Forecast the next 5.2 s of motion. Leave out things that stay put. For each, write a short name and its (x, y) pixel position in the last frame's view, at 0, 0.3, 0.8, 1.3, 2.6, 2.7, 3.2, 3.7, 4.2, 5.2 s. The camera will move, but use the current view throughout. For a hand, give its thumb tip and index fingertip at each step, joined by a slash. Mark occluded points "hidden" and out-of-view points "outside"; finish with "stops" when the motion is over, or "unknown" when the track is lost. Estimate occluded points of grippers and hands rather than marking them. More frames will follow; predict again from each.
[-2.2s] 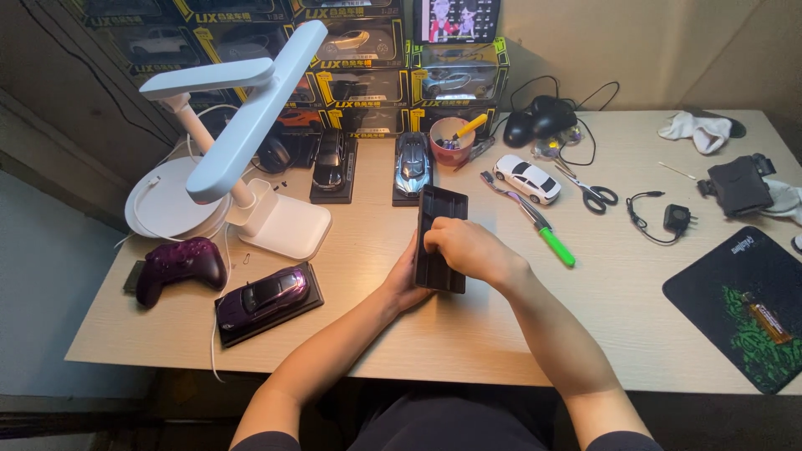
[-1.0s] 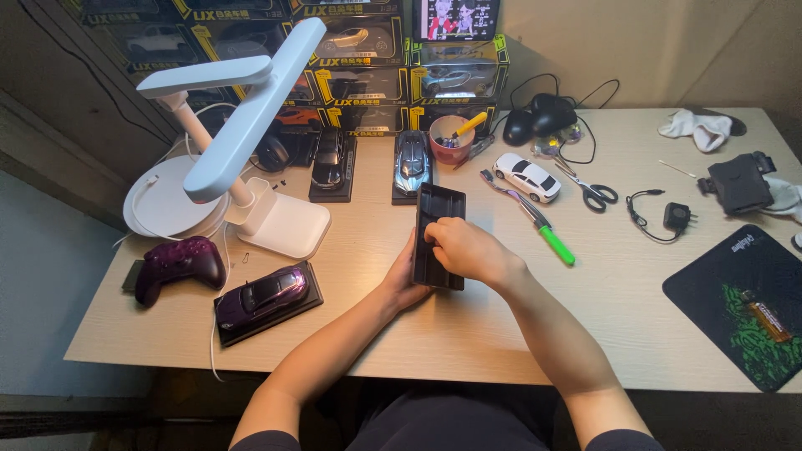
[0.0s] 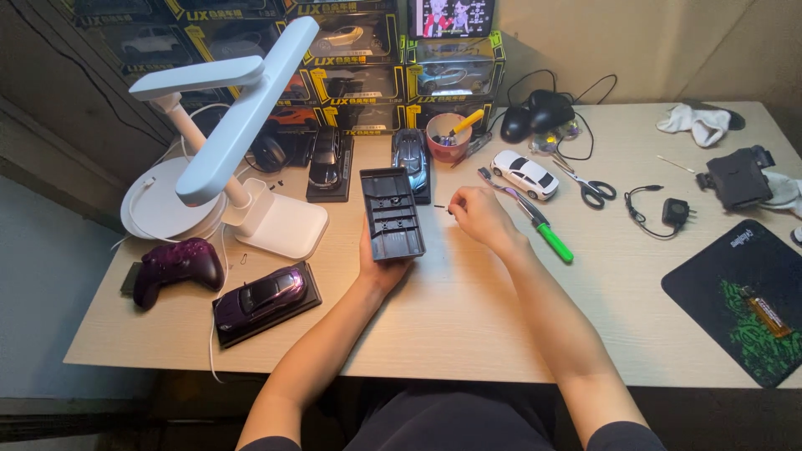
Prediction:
black rectangular display base: (392, 215) (405, 222) (411, 221) (422, 224) stops
left hand: (367, 207)/(395, 207) (382, 207)/(408, 209) (387, 211)/(414, 211) (398, 217)/(426, 216) (400, 215)/(428, 214) (395, 214)/(427, 213) (401, 216)/(430, 216) stops
right hand: (453, 206)/(453, 207) (447, 214)/(446, 212) (438, 200)/(438, 198) (420, 209)/(438, 219) (433, 217)/(432, 214) (429, 214)/(435, 209) (429, 216)/(434, 218) (435, 210)/(432, 212) (433, 217)/(433, 212) (437, 211)/(434, 218)

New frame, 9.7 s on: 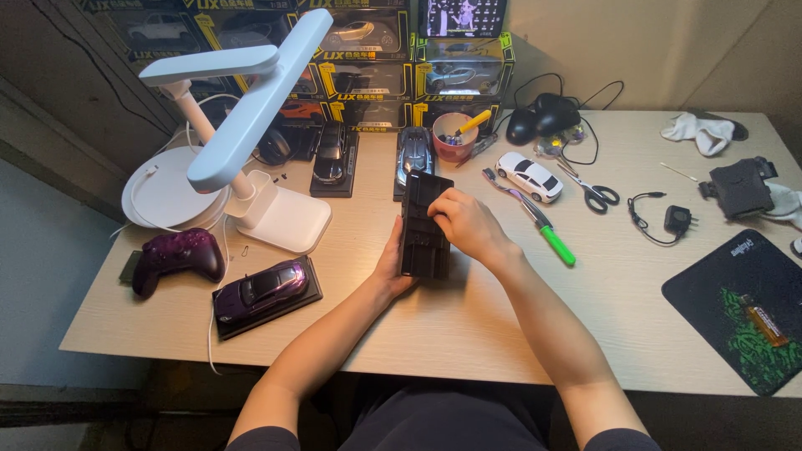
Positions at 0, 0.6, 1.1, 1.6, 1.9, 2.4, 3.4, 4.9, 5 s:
black rectangular display base: (426, 225) (426, 225) (425, 226) (426, 226) (427, 226) (427, 226) (425, 226) (375, 207) (376, 209)
left hand: (399, 212)/(433, 216) (400, 214)/(433, 217) (400, 212)/(433, 216) (402, 212)/(434, 216) (403, 214)/(431, 218) (403, 211)/(433, 217) (401, 214)/(427, 215) (380, 200)/(345, 179) (379, 203)/(345, 180)
right hand: (436, 215)/(434, 216) (438, 216)/(437, 213) (436, 217)/(438, 215) (433, 216)/(435, 209) (436, 215)/(431, 211) (436, 216)/(434, 217) (432, 210)/(432, 209) (467, 212)/(460, 206) (467, 212)/(461, 207)

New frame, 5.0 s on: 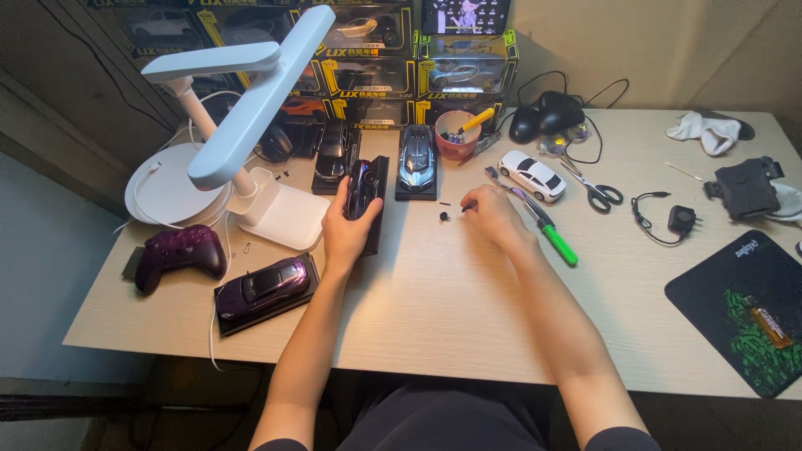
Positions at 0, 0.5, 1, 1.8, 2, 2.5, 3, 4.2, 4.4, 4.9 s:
black rectangular display base: (377, 207) (360, 214) (359, 216) stops
blue-purple model car: (361, 194) (371, 206) (373, 208) (371, 206) (372, 199) (428, 240) (417, 231) (423, 234) stops
green-handled screwdriver: (553, 236) (553, 236) (553, 236) (553, 236) (553, 236) (553, 236) (551, 238) (440, 211) stops
left hand: (381, 201)/(347, 178) (381, 222)/(360, 187) (382, 225)/(361, 191) (382, 222)/(357, 191) (386, 212)/(355, 185) (412, 224)/(436, 230) (395, 218)/(434, 226) (401, 215)/(441, 228) stops
right hand: (469, 211)/(463, 206) (465, 211)/(459, 207) (465, 211)/(460, 207) (463, 208)/(457, 204) (460, 207)/(459, 200) (518, 216)/(528, 211) (546, 254)/(559, 247) (439, 201)/(443, 203) stops

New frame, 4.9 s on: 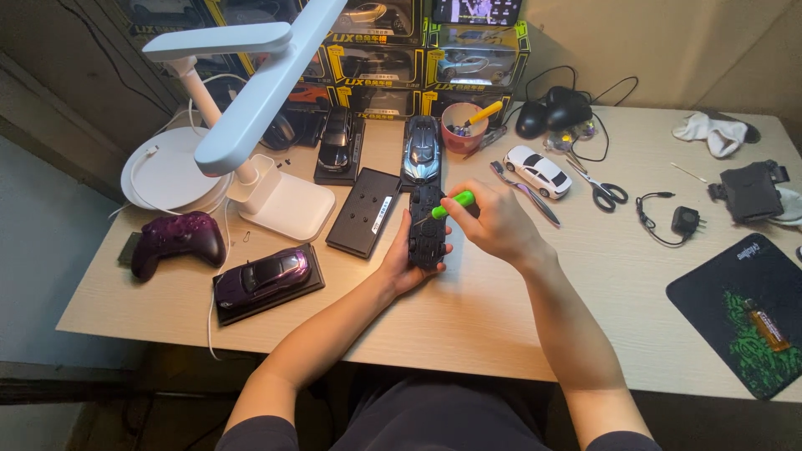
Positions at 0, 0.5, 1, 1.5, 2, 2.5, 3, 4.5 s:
right hand: (447, 198)/(452, 202) (443, 204)/(449, 209) (449, 211)/(455, 212) (462, 214)/(464, 200) (457, 200)/(463, 200) (456, 198)/(469, 204) (448, 216)/(471, 189) (452, 207)/(461, 208)

